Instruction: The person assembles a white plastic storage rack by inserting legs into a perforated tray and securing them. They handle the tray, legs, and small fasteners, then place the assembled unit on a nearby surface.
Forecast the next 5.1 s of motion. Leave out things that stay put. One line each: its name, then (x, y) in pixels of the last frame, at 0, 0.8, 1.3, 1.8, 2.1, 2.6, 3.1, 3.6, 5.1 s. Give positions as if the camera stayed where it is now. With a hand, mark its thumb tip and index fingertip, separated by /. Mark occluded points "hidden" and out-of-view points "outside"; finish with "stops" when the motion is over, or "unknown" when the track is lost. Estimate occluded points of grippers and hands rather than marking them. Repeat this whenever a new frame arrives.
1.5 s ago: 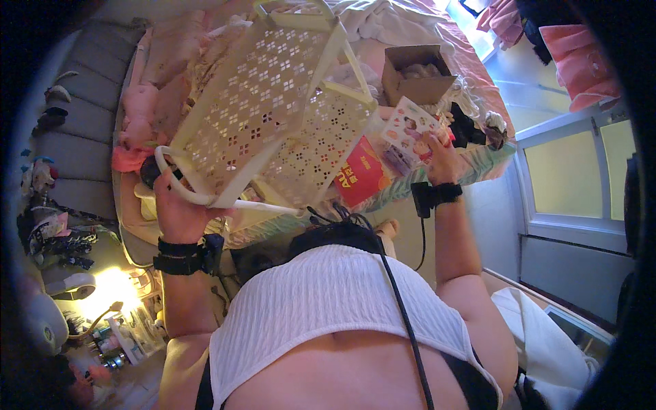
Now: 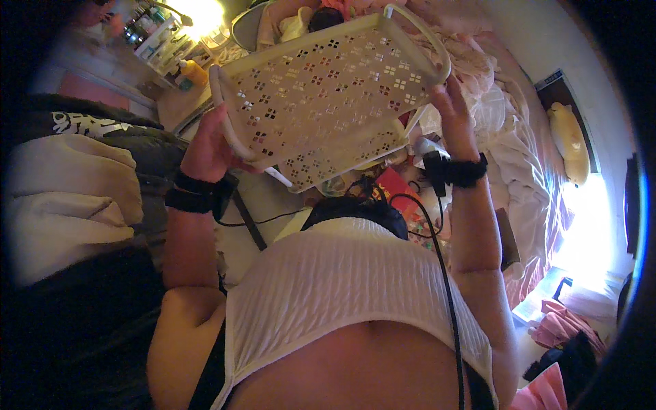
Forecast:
white perforated tray with warped rim: (323, 90) (272, 110) (251, 98) (244, 96) (256, 97) (239, 100) (246, 95) (238, 92) (270, 76)
white perforated tray: (343, 156) (292, 175) (274, 151) (293, 131) (293, 139) (289, 141) (294, 144) (290, 133) (338, 125)
white plastic rack legs: (279, 177) (247, 194) (236, 183) (251, 176) (263, 182) (261, 187) (272, 187) (267, 173) (278, 180)
white U-shaped handle: (220, 118) (182, 137) (163, 149) (174, 153) (185, 159) (180, 175) (196, 171) (186, 155) (163, 146)
white U-shaped handle: (428, 33) (353, 31) (353, 22) (314, 1) outside outside outside (270, 6) hidden
left hand: (217, 104)/(248, 100) (198, 149)/(202, 137) (196, 163)/(186, 142) (205, 164)/(208, 152) (218, 166)/(221, 155) (215, 174)/(200, 160) (243, 175)/(215, 162) (221, 156)/(223, 146) (205, 137)/(216, 125)
right hand: (435, 88)/(437, 70) (318, 140)/(319, 96) (294, 120)/(314, 108) (292, 122)/(317, 61) (280, 124)/(294, 78) (267, 115)/(273, 91) (274, 99)/(281, 92) (279, 100)/(278, 92) (358, 136)/(354, 122)

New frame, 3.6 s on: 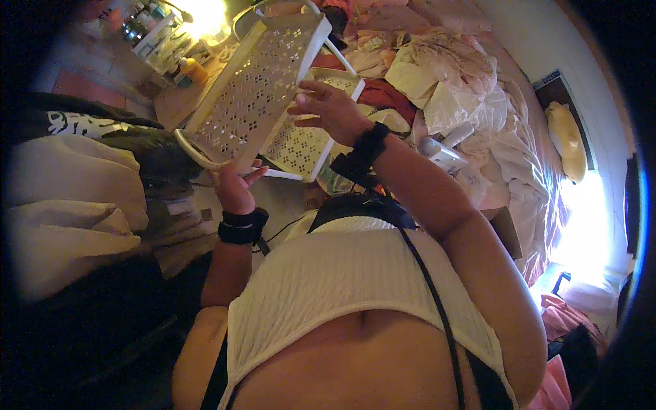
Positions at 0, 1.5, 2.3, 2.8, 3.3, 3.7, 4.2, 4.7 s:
white perforated tray with warped rim: (251, 90) (282, 74) (464, 103) (520, 147) (523, 188) (527, 219) stops
white perforated tray: (305, 133) (352, 126) (426, 164) (461, 177) (454, 203) (466, 185) stops
white plastic rack legs: (282, 174) (290, 182) (368, 114) (424, 150) (435, 184) (428, 213) (434, 215) (440, 216)
white U-shaped handle: (195, 156) (168, 147) (582, 201) (540, 132) (525, 242) (479, 308) (486, 304) (493, 304)
white U-shaped handle: (287, 2) hidden hidden hidden hidden (599, 146) (594, 149) (593, 147)
left hand: (232, 157)/(232, 147) (212, 137)/(223, 125) (386, 134)/(397, 139) (426, 167)/(434, 171) (419, 184)/(426, 191) (422, 205)/(424, 209) (419, 208)/(423, 212) (426, 205)/(429, 202)
right hand: (296, 100)/(292, 91) (372, 137)/(367, 123) (492, 159)/(485, 146) (458, 226)/(462, 221) (417, 179)/(410, 180) (416, 188)/(416, 185) (423, 190)/(417, 189) (429, 191)/(418, 193)

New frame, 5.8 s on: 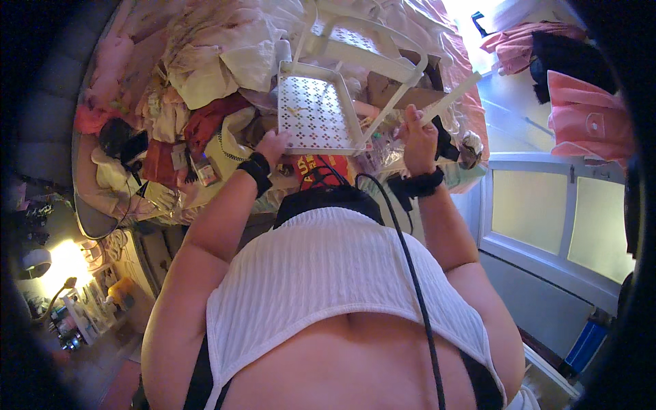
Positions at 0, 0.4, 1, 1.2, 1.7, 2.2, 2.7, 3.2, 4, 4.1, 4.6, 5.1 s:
white perforated tray with warped rim: (351, 41) (340, 43) (343, 55) (346, 57) (385, 42) (504, 51) (338, 77) (466, 65) (397, 62) (398, 69) (377, 41) (376, 52)
white perforated tray: (318, 110) (313, 111) (305, 118) (303, 118) (299, 135) (294, 124) (218, 151) (293, 134) (295, 176) stops
white plastic rack legs: (441, 105) (400, 108) (340, 102) (338, 106) (417, 95) (501, 105) (403, 103) (522, 142) (420, 130) (414, 131) (388, 119) (384, 138)
white U-shaped handle: (374, 29) (352, 26) (314, 21) (315, 23) hidden hidden hidden (507, 43) (355, 80) (355, 87) (305, 84) (293, 106)
white U-shaped handle: hidden hidden (390, 26) (392, 30) (353, 38) (306, 53) (254, 77) (397, 28) (378, 10) (383, 17) outside outside
left hand: (290, 132)/(290, 132) (277, 126)/(281, 129) (299, 148)/(305, 150) (295, 158)/(298, 161) (275, 174)/(277, 171) (260, 175)/(261, 170) (210, 211)/(211, 205) (251, 174)/(252, 168) (398, 139)/(387, 66) (380, 135)/(368, 67) (335, 101)/(327, 54) (323, 120)/(312, 81)
right hand: (403, 110)/(392, 114) (375, 114)/(355, 114) (308, 118)/(307, 137) (307, 117)/(306, 135) (389, 110)/(388, 126) (470, 113)/(467, 133) (393, 129)/(400, 143) (483, 158)/(486, 175) (445, 161)/(444, 153) (443, 159)/(443, 149) (424, 157)/(431, 154) (412, 181)/(418, 179)

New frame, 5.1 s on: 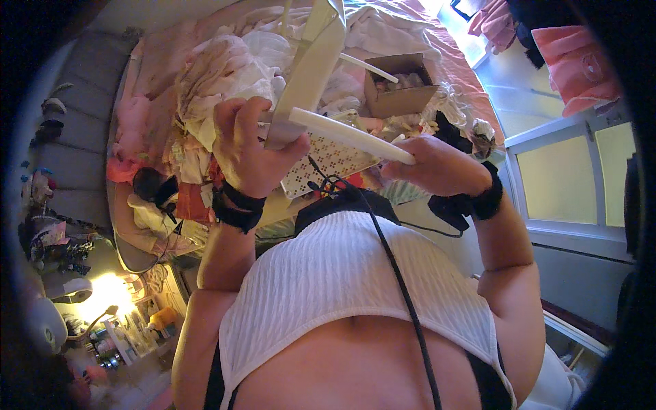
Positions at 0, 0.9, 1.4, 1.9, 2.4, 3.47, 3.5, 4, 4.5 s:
white perforated tray with warped rim: (313, 67) (333, 85) (326, 101) (335, 123) (335, 114) (279, 125) (279, 124) (272, 133) (260, 147)
white plastic rack legs: (351, 136) (267, 198) (278, 235) (341, 226) (350, 222) (256, 139) (255, 141) (247, 154) (280, 77)
white U-shaped handle: (261, 128) (268, 159) (272, 181) (191, 166) (242, 155) (284, 185) (282, 187) (287, 200) (227, 293)
white U-shaped handle: (285, 18) (293, 23) (299, 26) (309, 27) (318, 9) hidden hidden hidden (237, 206)
left hand: (293, 134)/(265, 105) (298, 171)/(281, 135) (265, 170)/(253, 163) (152, 142)/(160, 136) (261, 168)/(249, 150) (253, 150)/(261, 154) (253, 150)/(260, 155) (253, 161)/(260, 163) (208, 296)/(211, 296)
right hand: (385, 168)/(396, 166) (332, 184)/(312, 141) (352, 214)/(349, 182) (380, 195)/(391, 172) (379, 189)/(400, 174) (281, 165)/(270, 136) (280, 165)/(271, 138) (278, 170)/(263, 148) (293, 110)/(283, 91)

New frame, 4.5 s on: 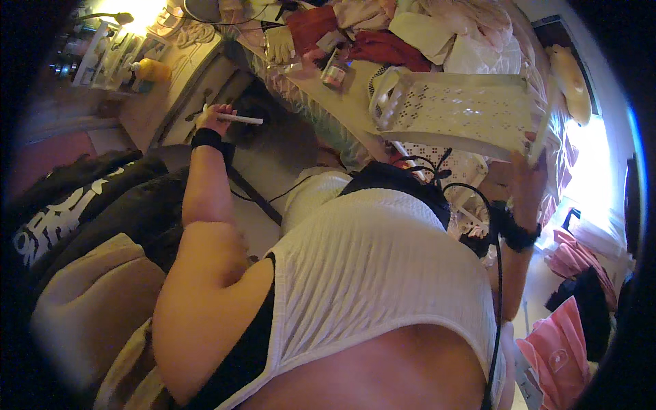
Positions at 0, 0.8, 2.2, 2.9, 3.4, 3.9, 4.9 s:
white perforated tray with warped rim: (461, 111) (485, 106) (512, 147) (518, 157) (507, 164) (509, 169) (494, 174)
white plastic rack legs: (541, 133) (575, 204) (585, 109) (575, 212) (557, 208) (542, 226) (553, 225)
white U-shaped handle: (377, 97) (375, 70) (347, 50) (289, 104) (258, 112) hidden hidden
left hand: (217, 101)/(219, 102) (393, 52)/(394, 42) (374, 20)/(373, 16) (270, 77)/(278, 79) (259, 98)/(259, 100) (332, 44)/(327, 41) (426, 109)/(429, 118)
right hand: (516, 149)/(525, 132) (537, 201)/(551, 183) (573, 124)/(577, 123) (563, 199)/(556, 195) (544, 216)/(539, 213) (524, 225)/(519, 228) (540, 225)/(546, 216)

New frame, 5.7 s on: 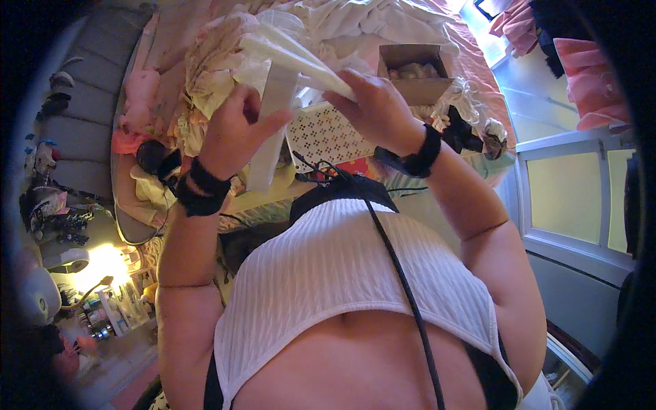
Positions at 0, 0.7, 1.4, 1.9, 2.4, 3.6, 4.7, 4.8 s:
white perforated tray with warped rim: (272, 118) (210, 86) (255, 83) (260, 89) (291, 85) (276, 64) (339, 77) (337, 85)
white plastic rack legs: (302, 64) (408, 77) (299, 73) (372, 117) (392, 16) (391, 62) (276, 60) (268, 79)
left hand: (282, 114)/(266, 109) (254, 99)/(244, 97) (307, 151)/(308, 135) (188, 90)/(179, 80) (228, 109)/(224, 102) (233, 115)/(242, 104) (284, 121)/(285, 104) (283, 120)/(286, 104)
right hand: (333, 98)/(337, 84) (389, 96)/(387, 94) (326, 106)/(319, 84) (374, 99)/(358, 78) (359, 53)/(359, 39) (386, 79)/(379, 80) (262, 124)/(260, 97) (270, 134)/(271, 113)

